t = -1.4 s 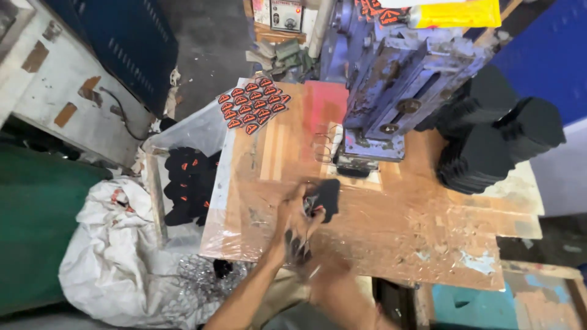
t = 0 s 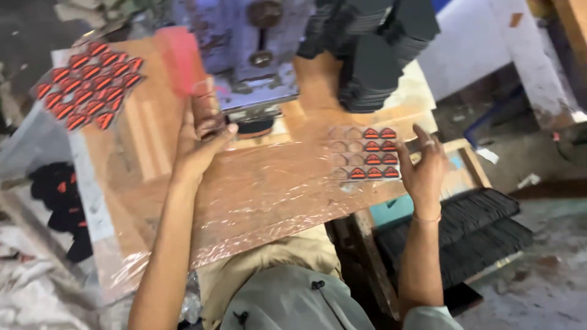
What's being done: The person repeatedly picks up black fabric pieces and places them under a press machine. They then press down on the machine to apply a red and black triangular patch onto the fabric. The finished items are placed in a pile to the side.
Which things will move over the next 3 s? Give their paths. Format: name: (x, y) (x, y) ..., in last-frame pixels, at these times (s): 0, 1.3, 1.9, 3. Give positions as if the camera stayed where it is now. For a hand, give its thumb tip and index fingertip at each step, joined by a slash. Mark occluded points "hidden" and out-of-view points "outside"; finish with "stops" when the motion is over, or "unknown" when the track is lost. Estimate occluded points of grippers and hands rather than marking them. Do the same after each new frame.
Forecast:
clear sheet with a few red and black patches: (225, 112) (123, 184) stops
clear sheet with rows of red and black patches: (365, 154) (365, 154) (365, 154) (276, 113)
left hand: (234, 128)/(197, 94) (253, 153)/(237, 119) (255, 156)/(240, 125) (254, 156)/(243, 129)
right hand: (398, 142)/(413, 127) (273, 159)/(273, 124) (302, 157)/(307, 133) (297, 104)/(296, 107)

